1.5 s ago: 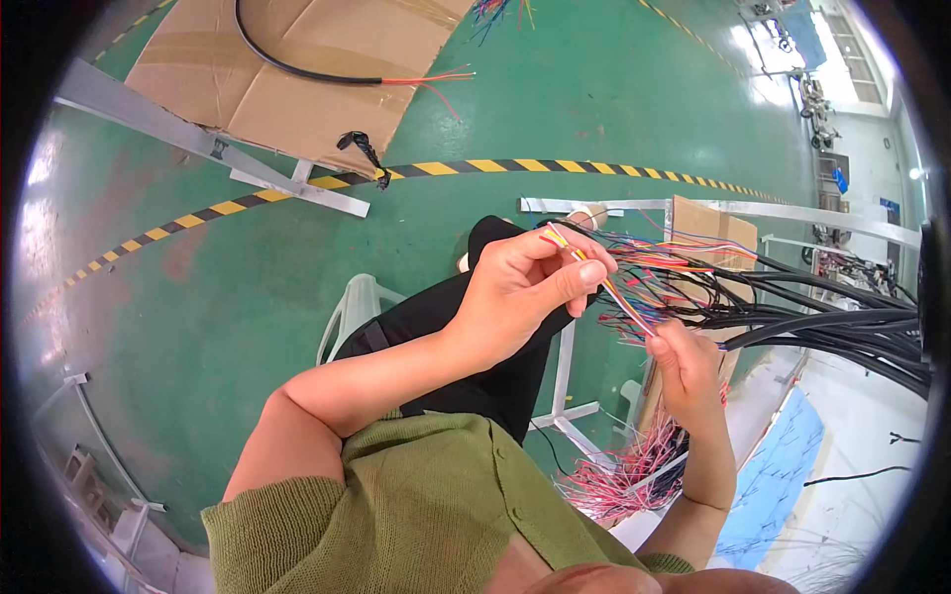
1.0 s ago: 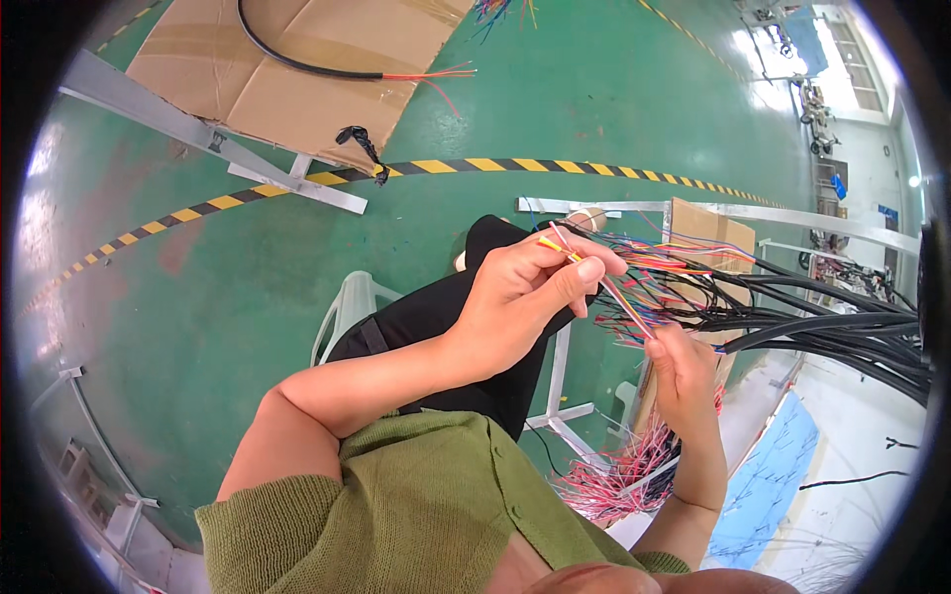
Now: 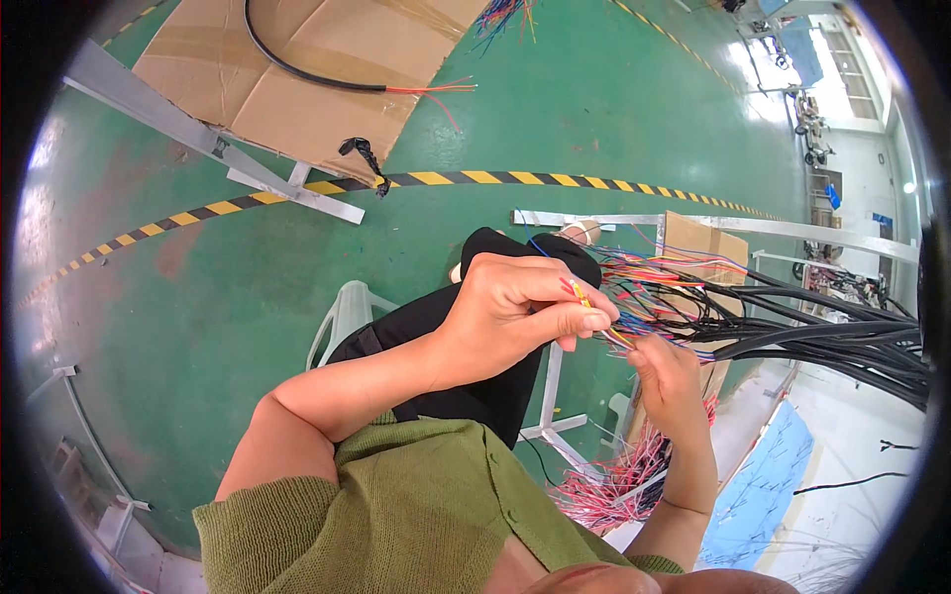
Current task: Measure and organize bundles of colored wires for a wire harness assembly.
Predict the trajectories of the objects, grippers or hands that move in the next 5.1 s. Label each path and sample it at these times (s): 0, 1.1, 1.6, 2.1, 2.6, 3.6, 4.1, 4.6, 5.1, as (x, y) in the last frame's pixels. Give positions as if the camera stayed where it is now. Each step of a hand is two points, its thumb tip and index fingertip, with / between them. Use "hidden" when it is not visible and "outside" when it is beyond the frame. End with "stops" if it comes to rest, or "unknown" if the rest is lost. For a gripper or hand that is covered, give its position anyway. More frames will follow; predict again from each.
black cable with red, yellow and white wires: (614, 336) (646, 166) (659, 200) (643, 236) (671, 267) (582, 142) (392, 46) (494, 78) (602, 171)
left hand: (595, 313)/(606, 311) (415, 35)/(449, 48) (514, 80)/(532, 94) (562, 131)/(571, 142) (637, 190)/(637, 200) (531, 83)/(549, 106) (201, 63)/(234, 45) (287, 39)/(326, 35) (479, 68)/(503, 79)
right hand: (629, 353)/(639, 354) (741, 274)/(747, 272) (752, 298)/(753, 298) (705, 335)/(710, 336) (715, 347)/(715, 350) (611, 172)/(619, 161) (710, 170)/(715, 166) (749, 220)/(736, 230) (714, 289)/(716, 299)

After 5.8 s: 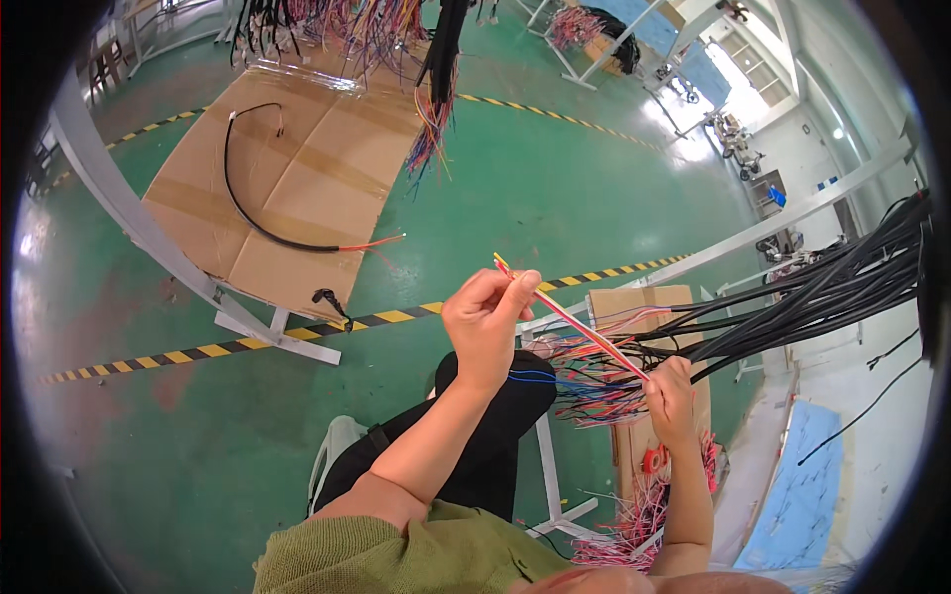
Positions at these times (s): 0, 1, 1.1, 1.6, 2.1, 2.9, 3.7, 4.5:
black cable with red, yellow and white wires: (585, 330) (572, 305) (585, 315) (603, 352) (595, 343) (583, 358) (563, 338) (562, 341)
left hand: (527, 272)/(529, 282) (469, 238)/(478, 233) (493, 256)/(498, 249) (565, 301)/(556, 310) (545, 295)/(549, 294) (560, 339)/(562, 343) (561, 351)/(558, 351) (556, 346)/(553, 353)
right hand: (648, 380)/(651, 386) (633, 357)/(639, 358) (645, 370)/(647, 367) (650, 392)/(650, 398) (648, 388)/(649, 398) (596, 364)/(587, 339) (572, 368)/(581, 361) (571, 368)/(574, 363)

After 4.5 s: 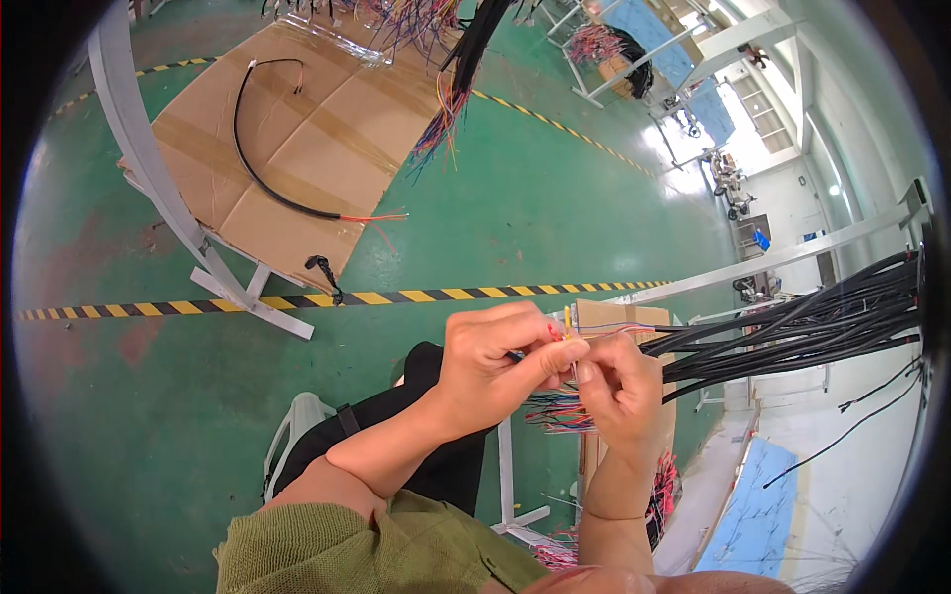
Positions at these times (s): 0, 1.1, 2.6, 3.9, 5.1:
black cable with red, yellow and white wires: (572, 339) (493, 277) (543, 296) (596, 387) (576, 305)
steel ruler: (645, 526) (645, 526) (645, 526) (645, 526) (521, 377)
left hand: (568, 342)/(563, 348) (397, 200)/(415, 211) (470, 240)/(474, 247) (624, 508)/(630, 487) (499, 418)/(501, 414)
right hand: (576, 366)/(580, 361) (596, 349)/(598, 354) (599, 339)/(605, 341) (609, 403)/(611, 403) (624, 325)/(623, 332)

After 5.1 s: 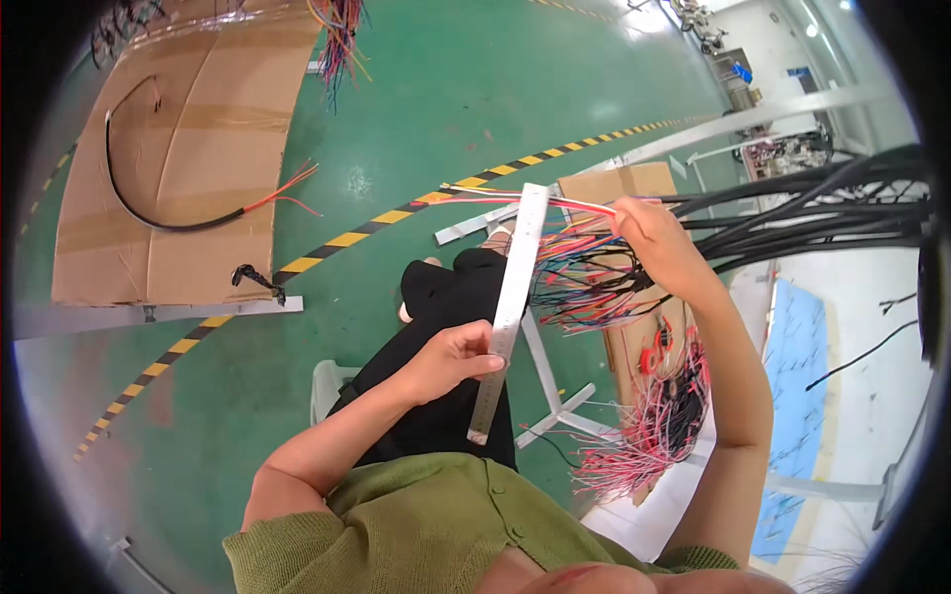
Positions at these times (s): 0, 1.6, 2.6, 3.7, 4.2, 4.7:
black cable with red, yellow and white wires: (553, 202) (529, 255) (532, 301) (522, 321) (522, 321) (542, 325)
steel ruler: (508, 312) (478, 301) (498, 327) (499, 338) (496, 339) (414, 419)
left hand: (499, 361)/(500, 354) (453, 298)/(447, 296) (476, 326)/(482, 323) (481, 338)/(463, 341) (482, 338)/(464, 342) (431, 408)/(413, 404)
right hand: (621, 217)/(622, 224) (632, 260)/(629, 259) (622, 286)/(625, 288) (620, 297)/(623, 296) (620, 300)/(622, 296) (626, 309)/(626, 302)

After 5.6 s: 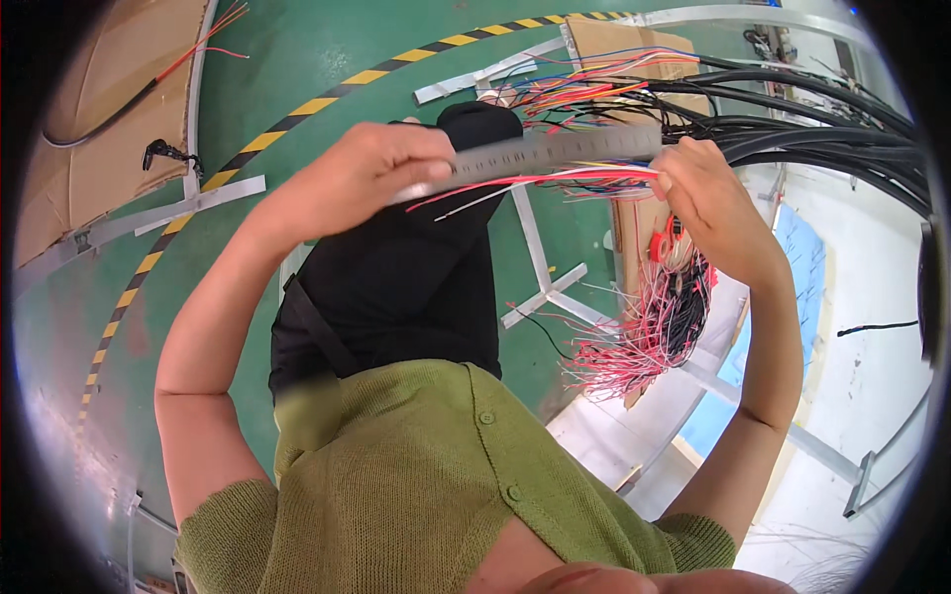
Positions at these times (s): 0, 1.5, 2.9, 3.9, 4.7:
black cable with red, yellow and white wires: (542, 177) (628, 183) (614, 146) (635, 174) (644, 199)
steel ruler: (483, 163) (358, 301) stops
black tape roll: hidden hidden (677, 285) (601, 134) (630, 229)
left hand: (442, 178)/(436, 178) (618, 197)/(606, 179) (598, 148)/(584, 171) (616, 177)/(599, 201) (628, 187)/(607, 223)
right hand: (670, 182)/(671, 182) (652, 192)/(661, 193) (697, 284)/(695, 280) (606, 166)/(590, 113) (649, 255)/(622, 181)

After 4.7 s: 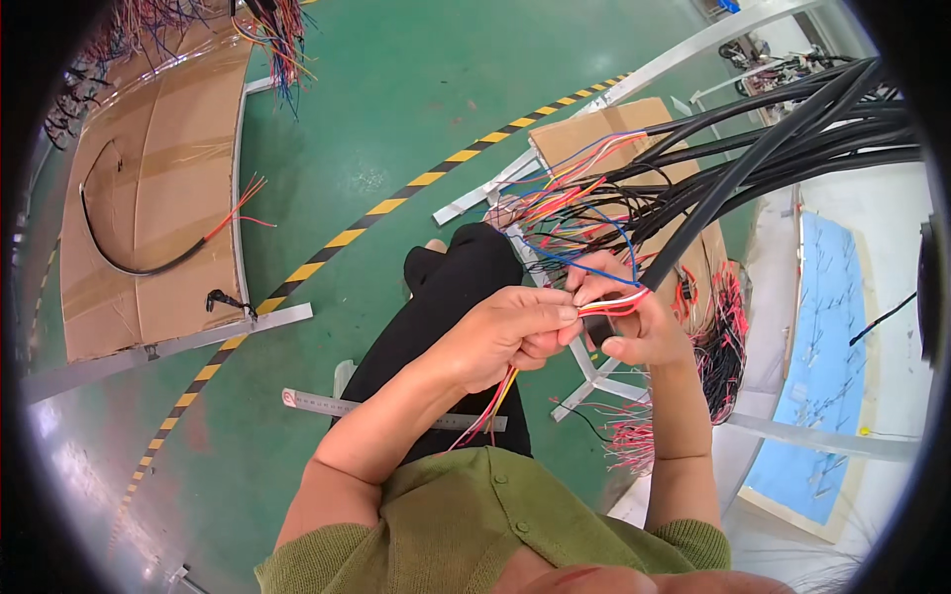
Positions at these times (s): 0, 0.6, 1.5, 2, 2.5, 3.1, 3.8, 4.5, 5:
black cable with red, yellow and white wires: (591, 309) (591, 274) (599, 305) (594, 314) (559, 238) (569, 280) (563, 279) (543, 292) (535, 305)
steel ruler: (394, 414) (394, 414) (394, 414) (394, 414) (394, 414) (394, 414) (457, 385) (518, 344) (508, 354)
black tape roll: (599, 330) (556, 263) (586, 322) (610, 349) hidden hidden (690, 353) (690, 353) hidden
left hand: (570, 306)/(559, 339) (557, 291)/(552, 310) (567, 315)/(555, 315) (560, 334)/(561, 324) (551, 246)/(551, 249) (577, 264)/(583, 274) (535, 304)/(546, 309) (520, 315)/(527, 332) (508, 333)/(516, 345)
right hand: (605, 355)/(576, 295) (604, 339)/(590, 275) (587, 303)/(586, 277) (591, 309)/(591, 311) (600, 377)/(597, 378) (671, 333)/(678, 324) (536, 362)/(526, 351) (585, 271)/(575, 246) (587, 270)/(581, 245)

